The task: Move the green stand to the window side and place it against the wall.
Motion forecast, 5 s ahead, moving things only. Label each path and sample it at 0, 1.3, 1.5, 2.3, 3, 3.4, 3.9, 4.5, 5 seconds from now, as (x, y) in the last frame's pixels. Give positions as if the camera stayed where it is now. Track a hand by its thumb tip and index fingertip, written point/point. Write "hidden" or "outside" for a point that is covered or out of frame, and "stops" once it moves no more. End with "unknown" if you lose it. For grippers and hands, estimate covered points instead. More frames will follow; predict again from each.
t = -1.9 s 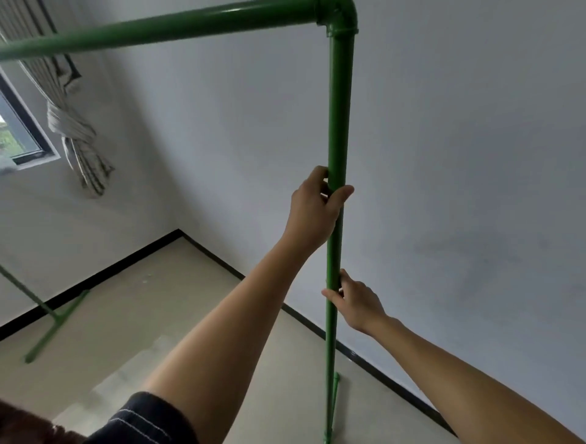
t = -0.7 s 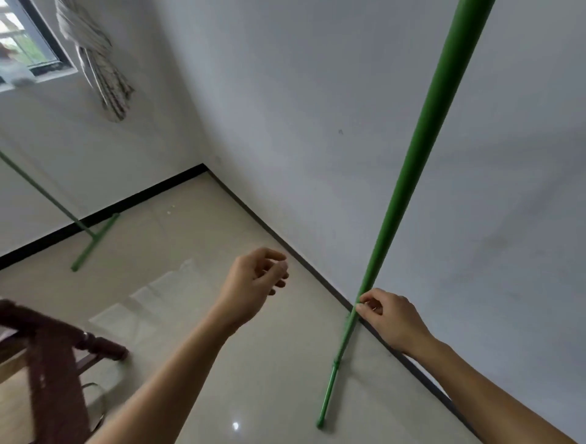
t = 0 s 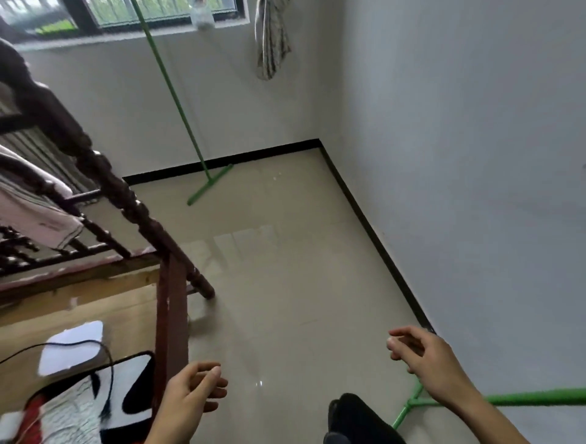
green pipe clothes stand: (522, 398) (522, 398) (522, 398) (522, 398) (154, 8) outside outside outside outside
left hand: (218, 371)/(223, 371) (152, 117)/(155, 116) (146, 108)/(149, 107) (90, 80)/(91, 79) outside/(112, 1) outside outside outside outside
right hand: (388, 343)/(386, 339) (220, 103)/(219, 101) (213, 90)/(212, 88) (150, 61)/(149, 59) (139, 39)/(145, 37) (137, 26)/(151, 40) (175, 31)/(178, 35) (231, 24)/(233, 26) (269, 23)/(270, 25)

